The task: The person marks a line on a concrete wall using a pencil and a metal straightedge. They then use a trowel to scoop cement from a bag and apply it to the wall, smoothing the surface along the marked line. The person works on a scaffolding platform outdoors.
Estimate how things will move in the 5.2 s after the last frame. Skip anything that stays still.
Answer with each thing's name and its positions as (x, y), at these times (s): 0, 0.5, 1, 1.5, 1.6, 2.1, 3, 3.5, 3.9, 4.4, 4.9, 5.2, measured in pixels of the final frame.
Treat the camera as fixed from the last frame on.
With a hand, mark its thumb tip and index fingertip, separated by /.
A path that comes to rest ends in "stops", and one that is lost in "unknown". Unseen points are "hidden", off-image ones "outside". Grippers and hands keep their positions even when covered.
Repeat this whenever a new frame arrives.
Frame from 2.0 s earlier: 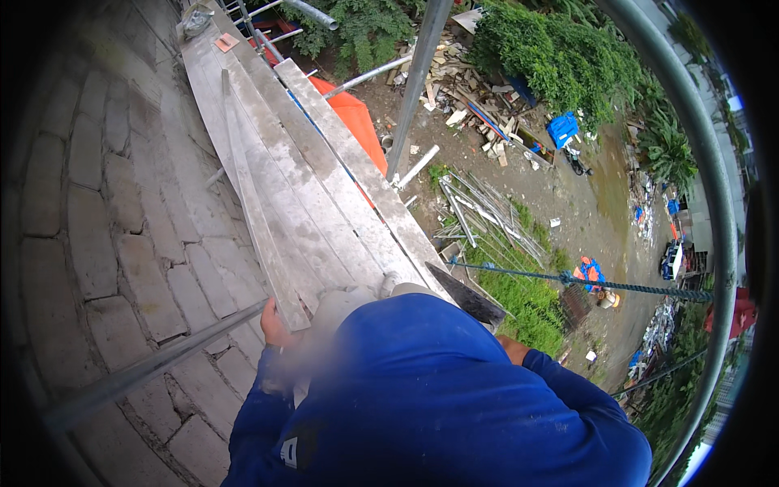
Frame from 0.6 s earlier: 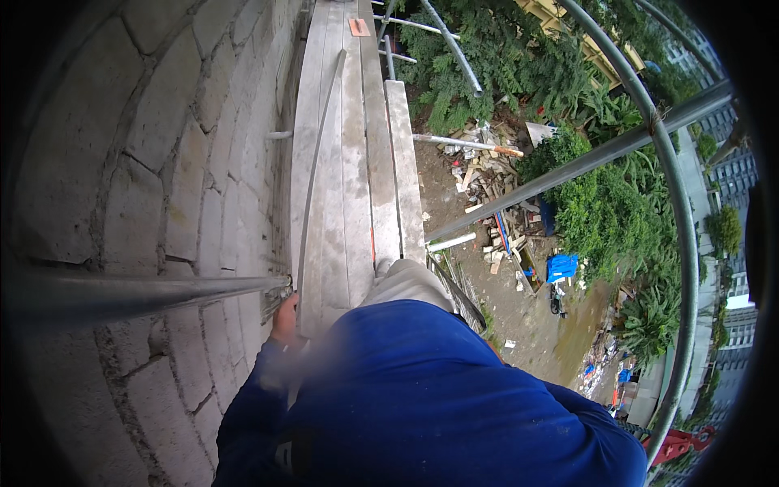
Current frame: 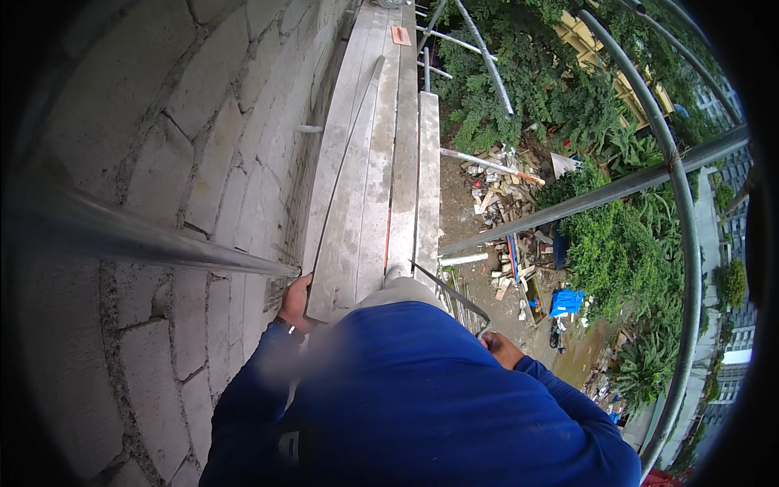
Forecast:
long metal straightedge: (340, 180) (364, 176) (366, 165) (365, 165) (366, 165) (364, 166) (362, 164) (360, 162) (360, 164) (353, 165) (334, 173) (315, 169)
pointed trowel with wooden handle: (455, 296) (370, 228) (331, 275) (326, 274) (331, 293) (329, 290) (329, 278) (334, 273) (342, 288) (378, 207) (390, 194) (383, 201)
left hand: (311, 273)/(332, 274) (332, 253)/(358, 256) (337, 246)/(363, 243) (336, 245)/(365, 246) (336, 242)/(364, 242) (338, 242)/(365, 240) (338, 241)/(362, 239) (340, 243)/(358, 239) (347, 247)/(360, 243) (323, 254)/(347, 253) (310, 273)/(334, 265) (301, 292)/(301, 262)
right hand: (474, 350)/(479, 348) (411, 298)/(423, 293) (409, 325)/(406, 299) (407, 322)/(406, 299) (408, 323)/(408, 300) (408, 326)/(418, 306) (404, 314)/(411, 294) (412, 320)/(421, 302) (413, 324)/(424, 305) (416, 250)/(430, 243) (419, 245)/(433, 242) (413, 254)/(430, 251)

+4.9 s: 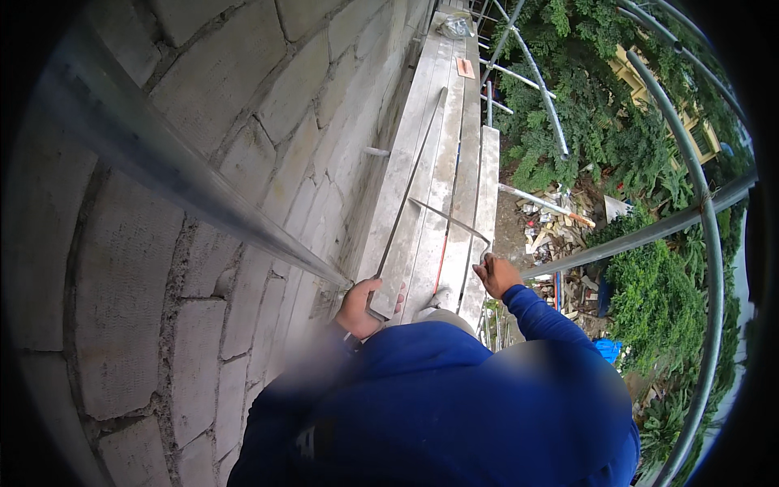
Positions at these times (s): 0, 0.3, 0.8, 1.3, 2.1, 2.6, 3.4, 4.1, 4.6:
long metal straightedge: (409, 195) (394, 189) (420, 193) (425, 191) (432, 190) (429, 184) (427, 178) (433, 175) (434, 171)
pointed trowel with wooden handle: (454, 222) (448, 227) (392, 271) (406, 253) (401, 261) (428, 270) (425, 266) (385, 275) (394, 255)
left hand: (375, 279)/(397, 276) (366, 294)/(370, 269) (388, 304)/(380, 274) (397, 303)/(386, 268) (384, 298)/(377, 265) (390, 293)/(382, 258) (390, 289)/(379, 260) (398, 282)/(387, 254) (399, 280)/(397, 264)
right hand: (474, 271)/(487, 270) (468, 277)/(484, 278) (447, 317)/(460, 300) (457, 312)/(469, 302) (460, 311)/(469, 296) (467, 311)/(479, 297) (464, 308)/(476, 295) (443, 308)/(454, 291) (440, 300)/(454, 287)

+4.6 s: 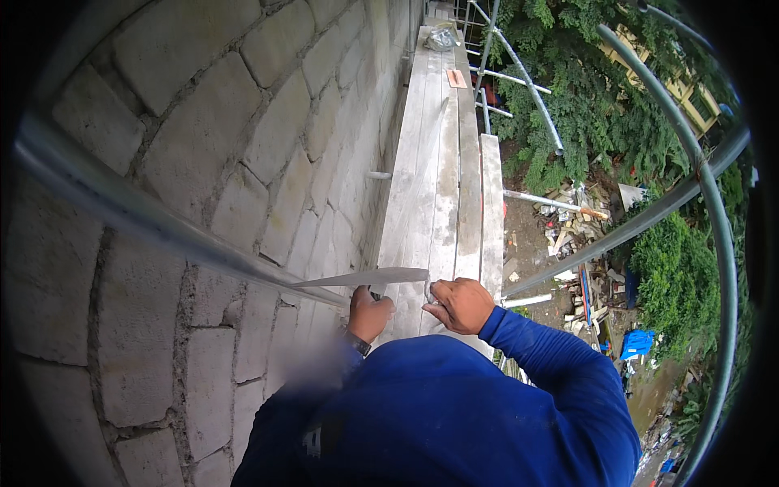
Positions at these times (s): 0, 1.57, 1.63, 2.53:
long metal straightedge: (413, 190) (400, 213) (400, 215) (382, 221)
pointed trowel with wooden handle: (375, 276) (451, 229) (450, 230) (422, 198)
left hand: (391, 299)/(388, 284) (354, 347)/(349, 314) (354, 351)/(349, 318) (331, 343)/(324, 334)
right hand: (424, 315)/(437, 301) (441, 264)/(448, 268) (429, 262)/(435, 266) (395, 217)/(397, 218)

